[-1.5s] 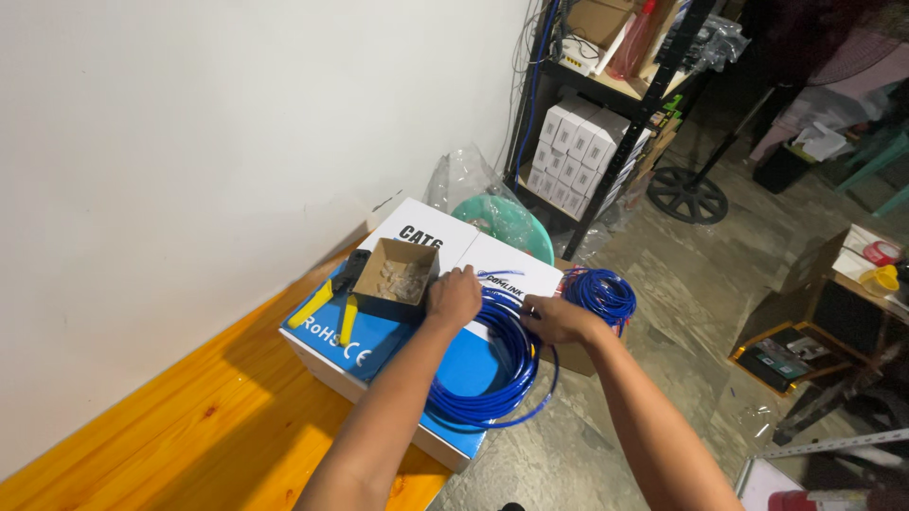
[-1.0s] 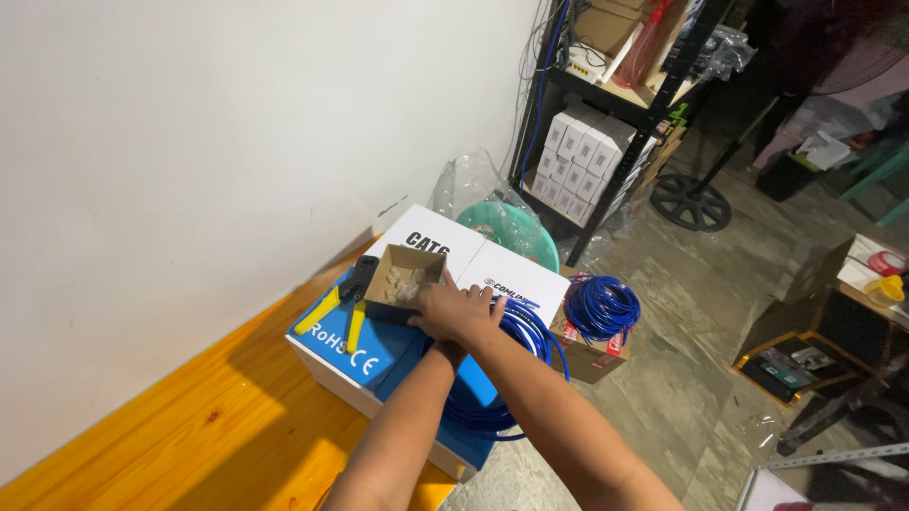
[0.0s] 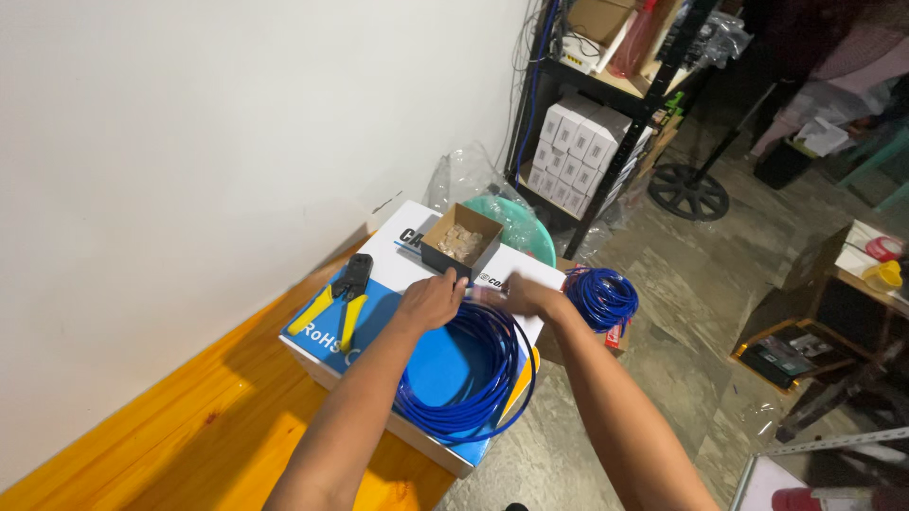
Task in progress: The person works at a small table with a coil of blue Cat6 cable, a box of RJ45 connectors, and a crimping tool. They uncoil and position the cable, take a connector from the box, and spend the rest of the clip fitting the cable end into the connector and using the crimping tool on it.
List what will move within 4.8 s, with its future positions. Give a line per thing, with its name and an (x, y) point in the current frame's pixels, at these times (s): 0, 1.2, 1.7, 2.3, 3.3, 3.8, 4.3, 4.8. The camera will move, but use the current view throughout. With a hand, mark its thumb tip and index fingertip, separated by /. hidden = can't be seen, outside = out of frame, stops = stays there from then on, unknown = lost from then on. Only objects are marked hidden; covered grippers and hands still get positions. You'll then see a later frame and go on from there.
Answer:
large coil of blue network cable: (459, 369) (447, 349) (446, 360) (452, 363) (447, 366) (457, 363) (465, 364) (468, 367)
yellow-handled crimping tool: (344, 295) (344, 295) (344, 295) (344, 295) (430, 241) (638, 280) (644, 322) (632, 322)
left hand: (463, 282)/(450, 285) (508, 291)/(500, 287) (502, 285)/(497, 289) (504, 283)/(500, 286) (497, 290)/(498, 277) (540, 293)/(536, 293) (562, 298)/(559, 293) (570, 305)/(567, 301)
right hand: (480, 301)/(508, 298) (511, 291)/(503, 285) (516, 281)/(514, 279) (371, 294)/(396, 307) (443, 266)/(443, 274) (616, 307)/(617, 311) (625, 341)/(627, 331) (594, 335)/(593, 327)

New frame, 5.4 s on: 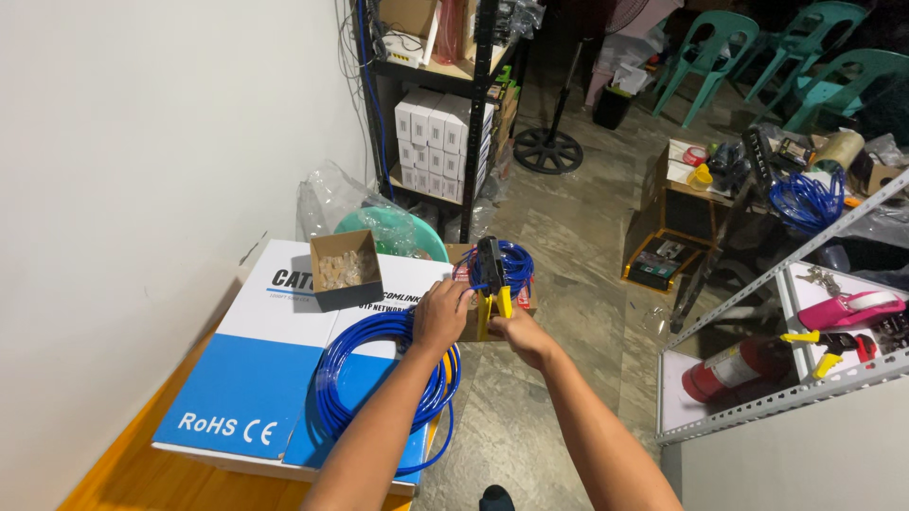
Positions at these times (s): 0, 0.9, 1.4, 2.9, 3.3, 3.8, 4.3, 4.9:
right hand: (486, 321)/(476, 303) (483, 326)/(477, 301) (480, 327)/(474, 309) (476, 321)/(481, 305) (474, 317)/(481, 300) (474, 315)/(485, 305) (476, 314)/(486, 301) (483, 315)/(494, 293)

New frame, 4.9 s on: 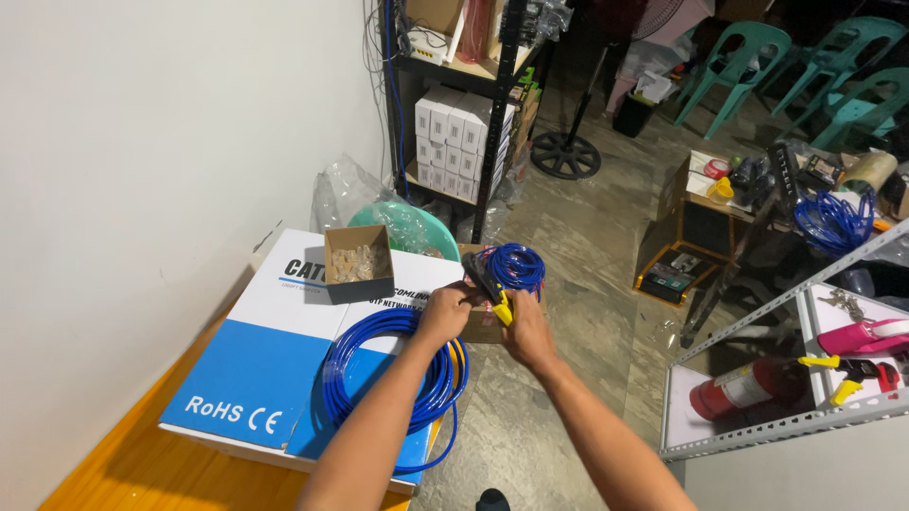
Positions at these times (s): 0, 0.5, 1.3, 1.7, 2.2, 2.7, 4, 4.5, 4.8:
small open box of RJ45 connectors: (358, 264) (358, 264) (358, 264) (358, 264) (358, 264) (352, 264) (334, 275) stops
yellow-handled crimping tool: (497, 299) (491, 301) (452, 277) (425, 283) stops
left hand: (474, 299)/(480, 293) (485, 298)/(485, 279) (475, 297)/(475, 285) (464, 293)/(466, 281) stops
right hand: (493, 318)/(506, 296) (501, 318)/(497, 273) (459, 296)/(465, 263) (428, 305)/(435, 259) (462, 289)/(455, 270) (375, 289)/(366, 268) (482, 279)/(477, 284) (477, 280)/(470, 280) (480, 273)/(473, 275)

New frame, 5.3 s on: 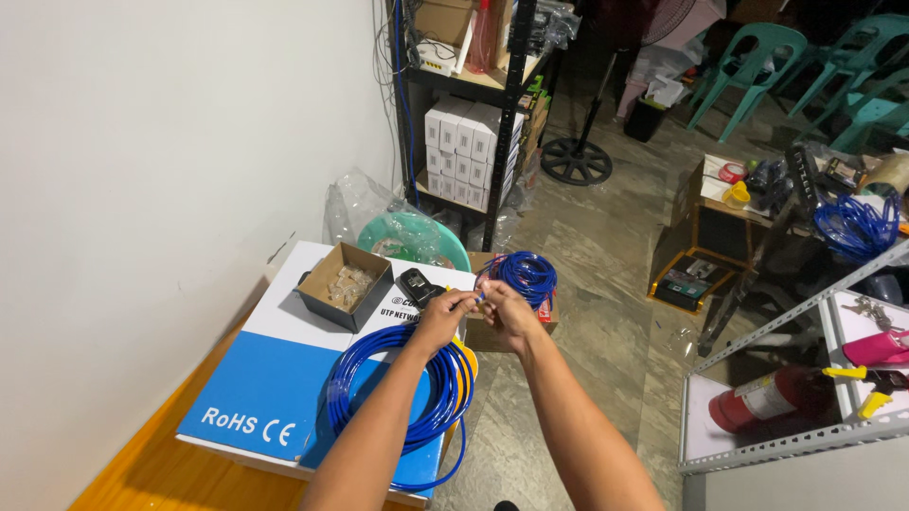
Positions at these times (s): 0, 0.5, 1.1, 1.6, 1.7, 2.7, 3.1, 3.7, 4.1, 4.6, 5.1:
left hand: (477, 296)/(482, 291) (472, 287)/(469, 285) (475, 294)/(479, 300) (465, 284)/(473, 282) (467, 284)/(475, 280) (471, 293)/(477, 287) (471, 294)/(478, 288) (471, 292)/(476, 289) (468, 286)/(470, 269) (467, 287)/(474, 274) (467, 287)/(474, 276)
right hand: (483, 280)/(479, 283) (475, 281)/(471, 282) (478, 307)/(480, 306) (502, 309)/(499, 315) (502, 305)/(497, 313) (515, 355)/(512, 358) (506, 296)/(492, 277) (491, 301)/(471, 274) (485, 293)/(484, 283) (481, 303)/(488, 284) (481, 305)/(482, 292)

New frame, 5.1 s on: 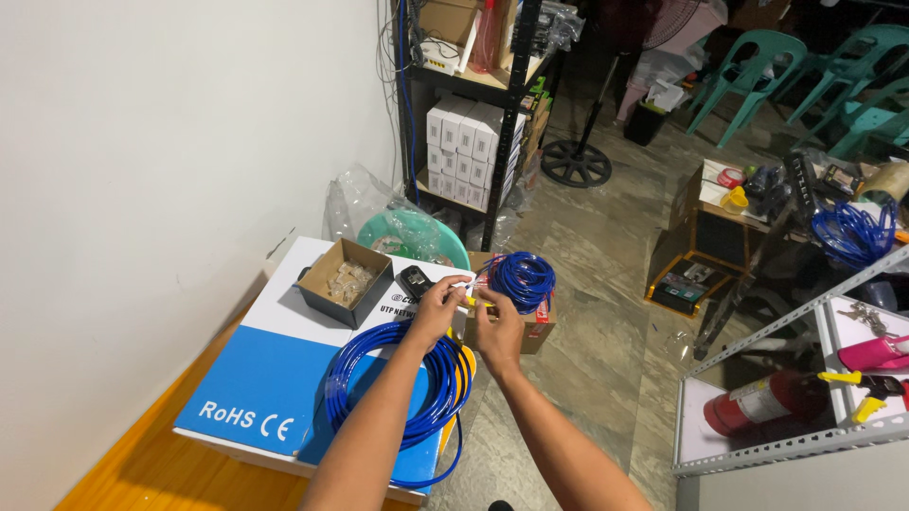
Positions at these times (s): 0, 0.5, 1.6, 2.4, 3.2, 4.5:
yellow-handled crimping tool: (429, 295) (429, 295) (429, 295) (429, 295) (432, 296) (524, 305)
right hand: (481, 305)/(482, 292) (493, 293)/(488, 283) (485, 308)/(482, 281) (484, 304)/(485, 284) (462, 314)/(469, 289) (528, 333)/(500, 321)

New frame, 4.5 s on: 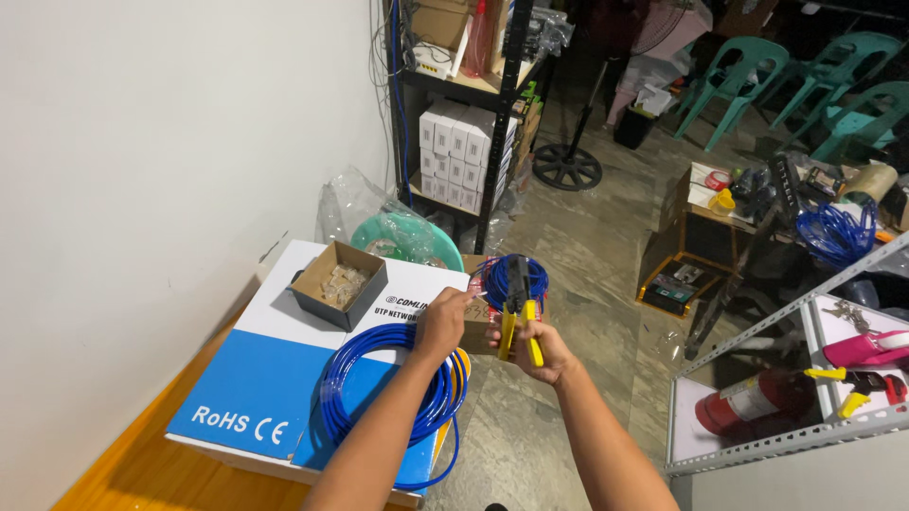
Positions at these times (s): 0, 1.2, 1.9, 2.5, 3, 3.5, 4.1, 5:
yellow-handled crimping tool: (518, 307) (505, 298) (490, 306) (489, 308) (486, 309) (484, 307) (488, 306) (502, 293)
left hand: (464, 301)/(476, 291) (475, 317)/(486, 306) (476, 312)/(480, 303) (477, 314)/(475, 310) (476, 311)/(476, 309) (476, 309)/(476, 312) (480, 309)/(480, 308) (463, 296)/(465, 286)
right hand: (522, 334)/(494, 323) (500, 322)/(485, 319) (482, 336)/(472, 325) (477, 334)/(471, 318) (470, 331)/(470, 320) (475, 330)/(469, 325) (477, 323)/(476, 325) (487, 312)/(490, 299)

